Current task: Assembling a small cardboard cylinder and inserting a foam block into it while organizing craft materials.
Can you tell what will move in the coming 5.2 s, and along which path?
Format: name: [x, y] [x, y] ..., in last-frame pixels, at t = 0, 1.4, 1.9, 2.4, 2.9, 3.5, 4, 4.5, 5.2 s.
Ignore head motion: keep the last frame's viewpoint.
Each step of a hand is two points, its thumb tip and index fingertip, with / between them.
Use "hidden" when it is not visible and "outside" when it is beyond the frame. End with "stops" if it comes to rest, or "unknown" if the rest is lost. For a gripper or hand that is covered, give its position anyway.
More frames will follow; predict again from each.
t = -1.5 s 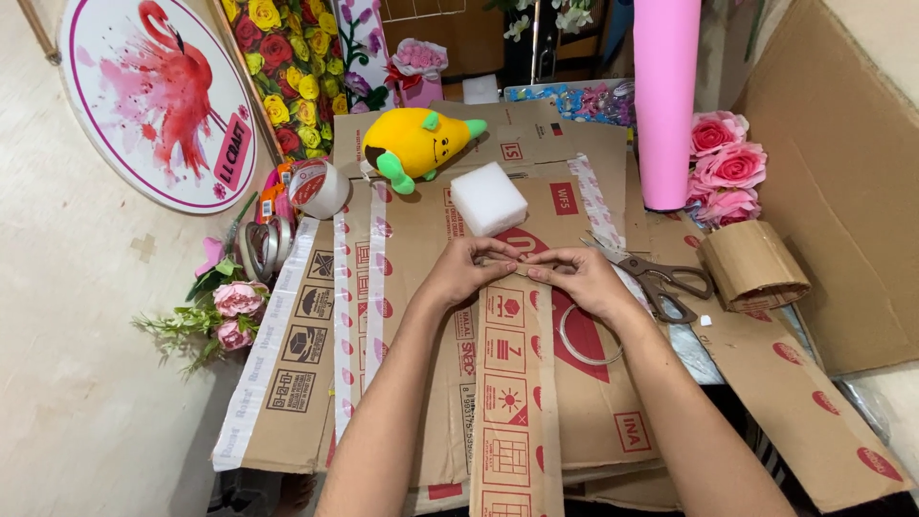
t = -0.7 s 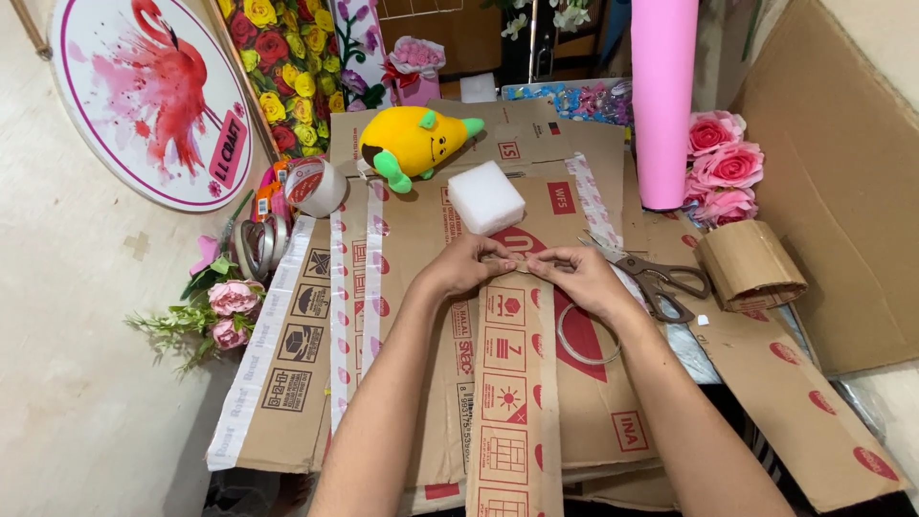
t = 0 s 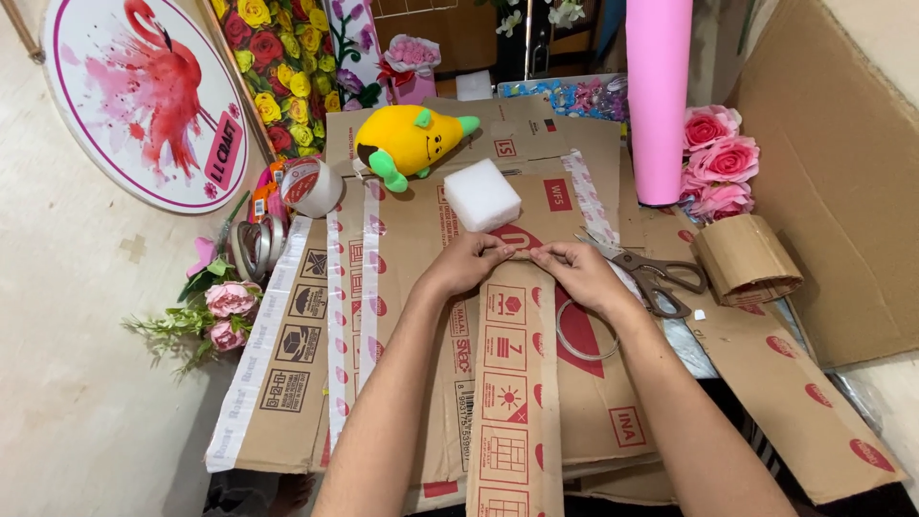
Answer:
left hand: [510, 250]/[518, 254] [518, 269]/[517, 256] [513, 265]/[509, 256] [515, 270]/[510, 257] [509, 241]/[512, 244] [513, 247]/[514, 253] [510, 239]/[514, 246] [520, 256]/[524, 240] [514, 265]/[522, 257]

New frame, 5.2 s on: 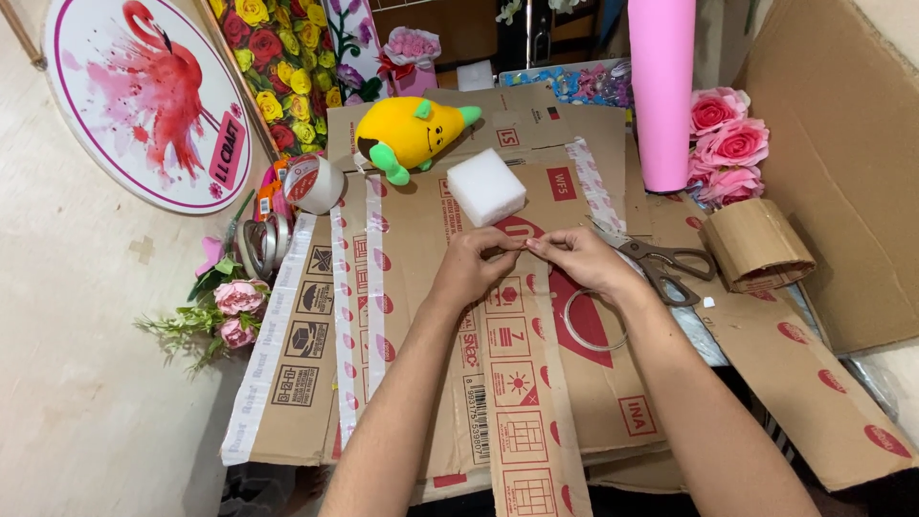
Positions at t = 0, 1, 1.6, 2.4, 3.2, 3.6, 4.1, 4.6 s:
red-printed cardboard strip: [527, 382] [535, 379] [537, 374] [544, 377] [554, 376] [557, 375] [552, 371] [553, 368]
right hand: [531, 239]/[525, 250] [535, 248]/[532, 240] [536, 235]/[531, 233] [526, 229]/[520, 239] [533, 237]/[529, 229] stops

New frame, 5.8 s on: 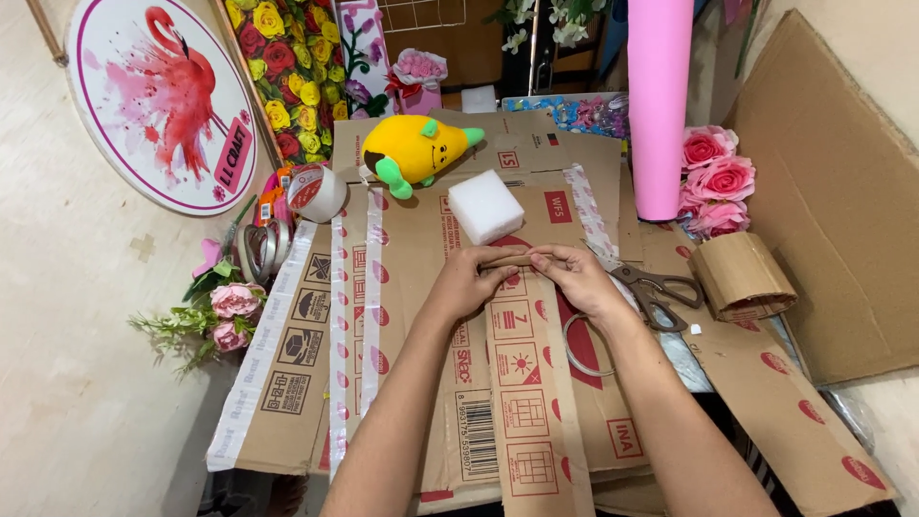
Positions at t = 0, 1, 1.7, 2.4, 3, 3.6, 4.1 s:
red-printed cardboard strip: [534, 388] [535, 389] [528, 391] [530, 387] [533, 387] [524, 383] [518, 378]
left hand: [522, 270]/[531, 250] [520, 265]/[517, 272] [519, 270]/[516, 267] stops

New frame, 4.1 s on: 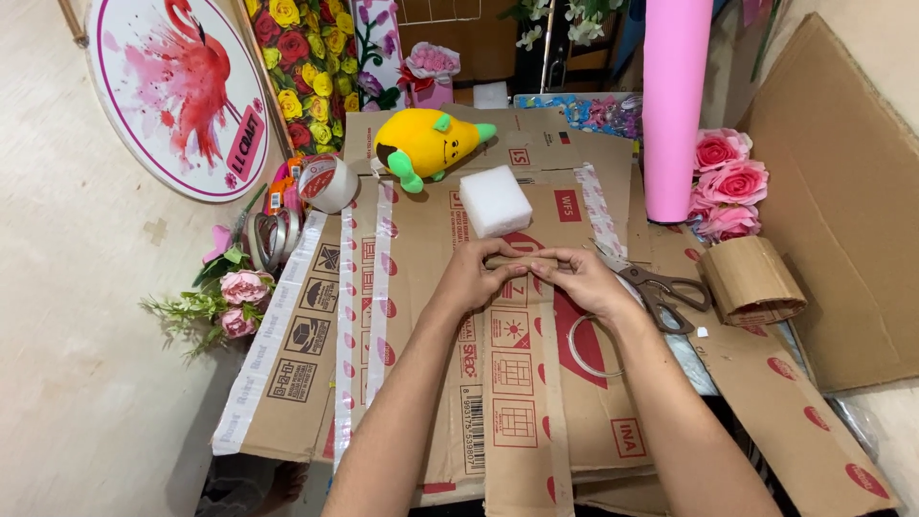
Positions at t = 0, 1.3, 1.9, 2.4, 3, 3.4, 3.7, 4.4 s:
red-printed cardboard strip: [524, 375] [527, 372] [522, 371] [527, 372] [522, 366] [522, 364] [527, 362] [535, 356]
right hand: [529, 266]/[526, 252] [539, 262]/[537, 244] [535, 246]/[522, 256] [537, 255]/[531, 251] [534, 263]/[534, 250] [537, 257]/[529, 259] [532, 268]/[528, 255] [540, 258]/[535, 253]

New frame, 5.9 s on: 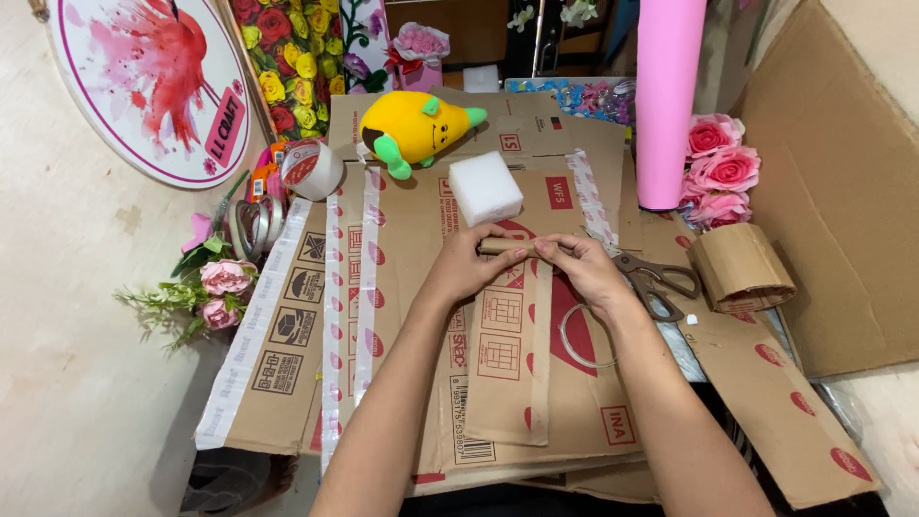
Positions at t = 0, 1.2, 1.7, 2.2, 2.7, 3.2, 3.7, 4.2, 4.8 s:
red-printed cardboard strip: [511, 336] [520, 337] [518, 338] [511, 328] [507, 323] [510, 325] [497, 315] [502, 317] [516, 309]
left hand: [522, 255]/[513, 239] [521, 254]/[512, 256] [523, 253]/[511, 253] [518, 253]/[517, 233] [515, 253]/[509, 237] [516, 250]/[513, 240] [504, 250]/[502, 234] [508, 256]/[503, 237] [515, 250]/[505, 233]

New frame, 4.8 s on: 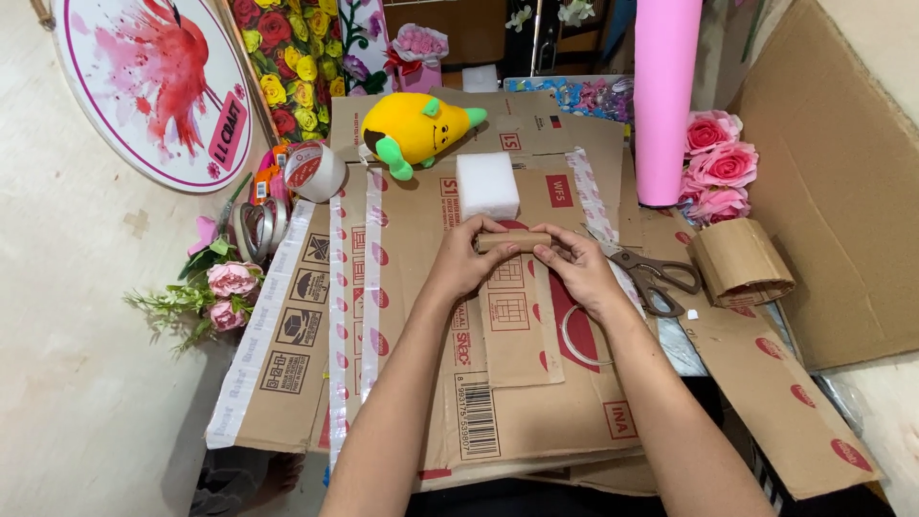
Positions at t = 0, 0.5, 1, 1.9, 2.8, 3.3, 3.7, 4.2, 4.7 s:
red-printed cardboard strip: [518, 306] [522, 305] [515, 294] [517, 285] [514, 273] [516, 263] [515, 259] [524, 249] [518, 243]

